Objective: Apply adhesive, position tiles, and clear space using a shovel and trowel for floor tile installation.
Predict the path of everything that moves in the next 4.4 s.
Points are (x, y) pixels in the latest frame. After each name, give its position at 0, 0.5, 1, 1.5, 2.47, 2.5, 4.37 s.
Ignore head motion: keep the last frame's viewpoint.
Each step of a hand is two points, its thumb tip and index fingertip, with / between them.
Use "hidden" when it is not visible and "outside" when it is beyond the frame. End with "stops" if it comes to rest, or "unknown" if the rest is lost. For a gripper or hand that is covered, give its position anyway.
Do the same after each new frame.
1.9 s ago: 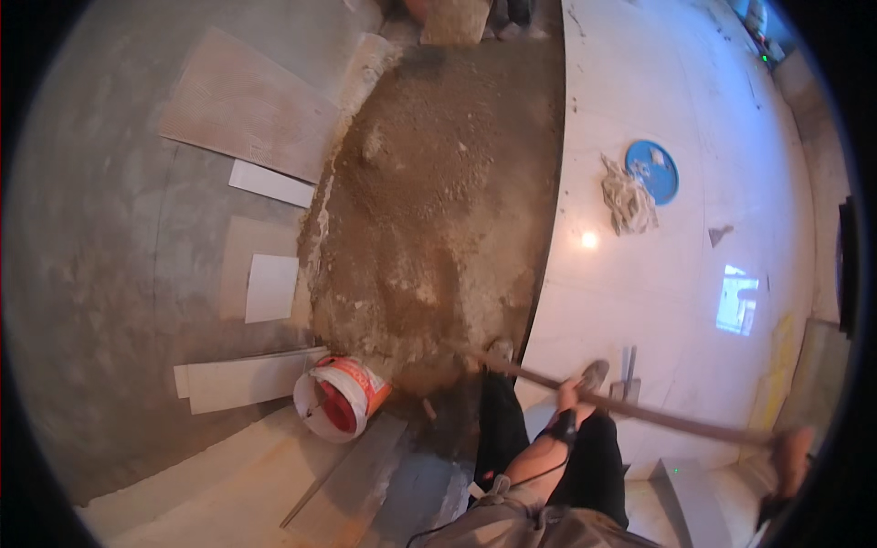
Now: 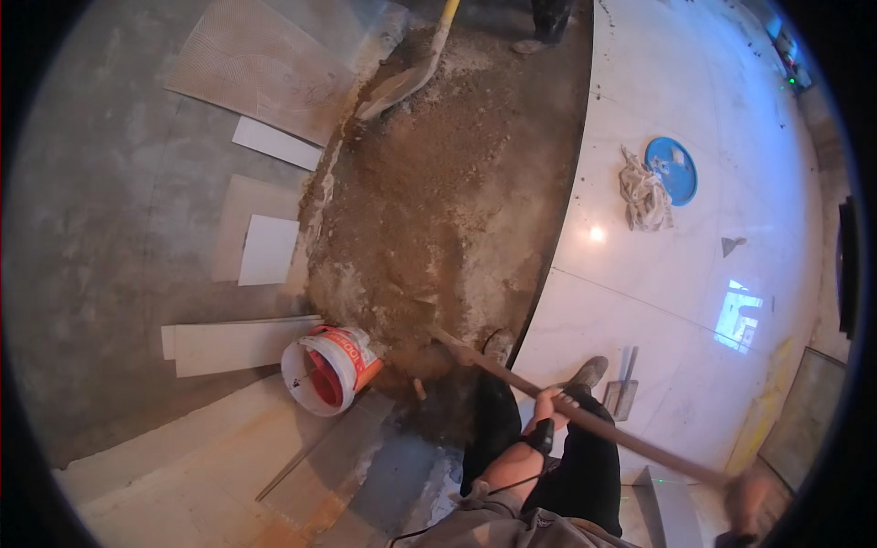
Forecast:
long wooden-handled shovel: (555, 404) (511, 405) (532, 379) (547, 334) (596, 239) (599, 234) (460, 375)
notched trowel with wooden handle: (421, 390) (421, 390) (421, 390) (421, 390) (497, 430) (505, 427) hidden
left hand: (568, 387)/(564, 394) (523, 399)/(517, 400) (555, 376)/(551, 383) (455, 382)/(456, 385) (515, 436)/(511, 437) (522, 431)/(519, 433) (444, 396)/(448, 391)
right hand: (734, 493)/(736, 491) (652, 527)/(656, 528) (704, 484)/(715, 477) (736, 502)/(746, 499) (758, 446)/(768, 442) (761, 444)/(771, 440) unknown

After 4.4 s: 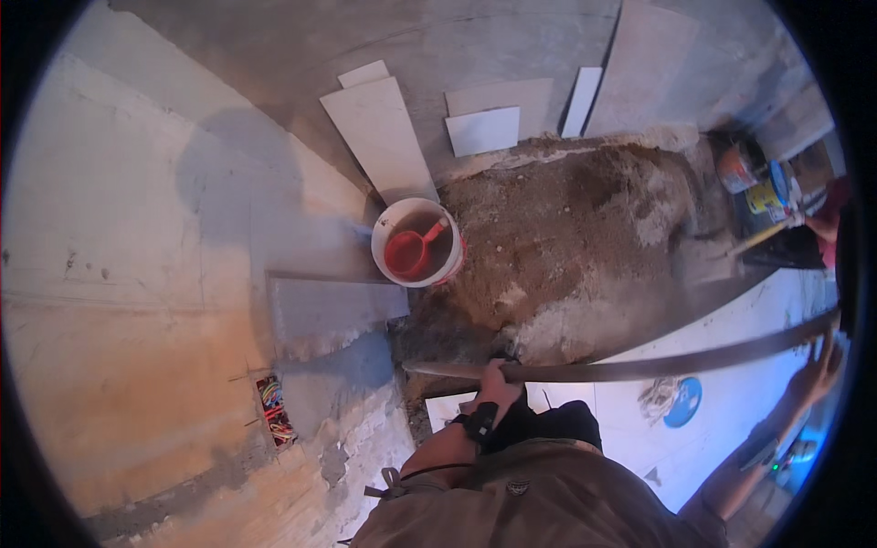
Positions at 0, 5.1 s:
long wooden-handled shovel: (603, 371) (715, 262)
left hand: (506, 361)/(510, 361) (657, 245)/(657, 250)

